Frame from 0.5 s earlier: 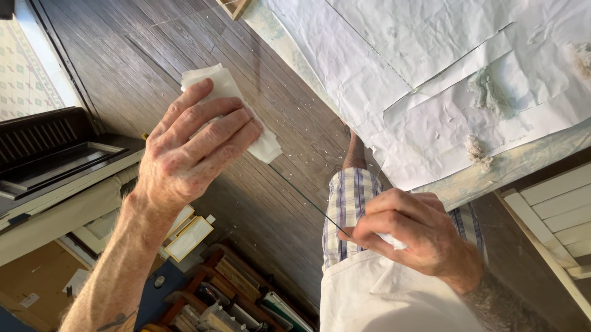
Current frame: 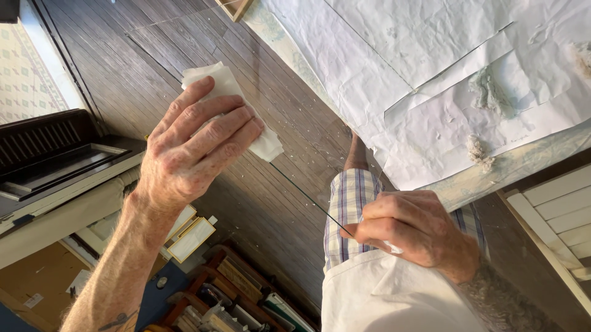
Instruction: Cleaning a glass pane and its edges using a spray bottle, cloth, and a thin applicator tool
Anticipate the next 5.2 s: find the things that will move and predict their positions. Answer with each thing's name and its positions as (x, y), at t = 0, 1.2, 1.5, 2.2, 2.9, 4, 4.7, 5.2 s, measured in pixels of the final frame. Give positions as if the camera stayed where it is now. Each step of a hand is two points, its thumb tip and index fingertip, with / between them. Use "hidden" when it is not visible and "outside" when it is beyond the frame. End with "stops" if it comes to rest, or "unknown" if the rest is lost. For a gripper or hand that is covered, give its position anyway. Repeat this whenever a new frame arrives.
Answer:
clear glass pane: (268, 113) (274, 106) (274, 106) (278, 104) stops
folded white paper towel: (233, 109) (236, 101) (235, 102) (235, 103) (236, 100) stops
crumpled white tissue: (392, 246) (402, 241) (401, 238) (407, 246) (408, 239) stops
right hand: (345, 233)/(362, 231) (346, 234)/(364, 231) (345, 237)/(362, 228) (355, 241)/(395, 244) (358, 238)/(403, 235) stops

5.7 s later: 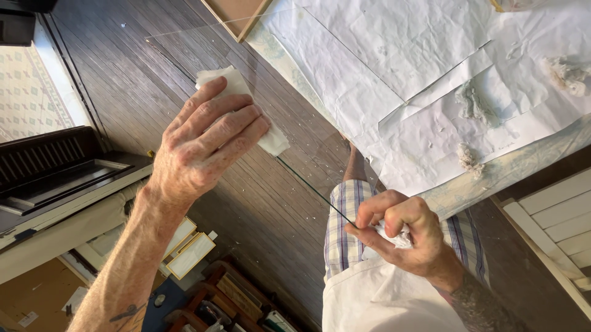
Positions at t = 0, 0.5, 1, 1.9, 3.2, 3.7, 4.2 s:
crumpled white tissue: (397, 236) (399, 236) (409, 246) (358, 324) (411, 240) (403, 243) (425, 244)
right hand: (356, 233)/(394, 230) (355, 231)/(397, 232) (367, 244)/(401, 242) (367, 310)/(365, 308) (379, 228)/(376, 226) (381, 224)/(375, 227) (396, 238)/(404, 241)

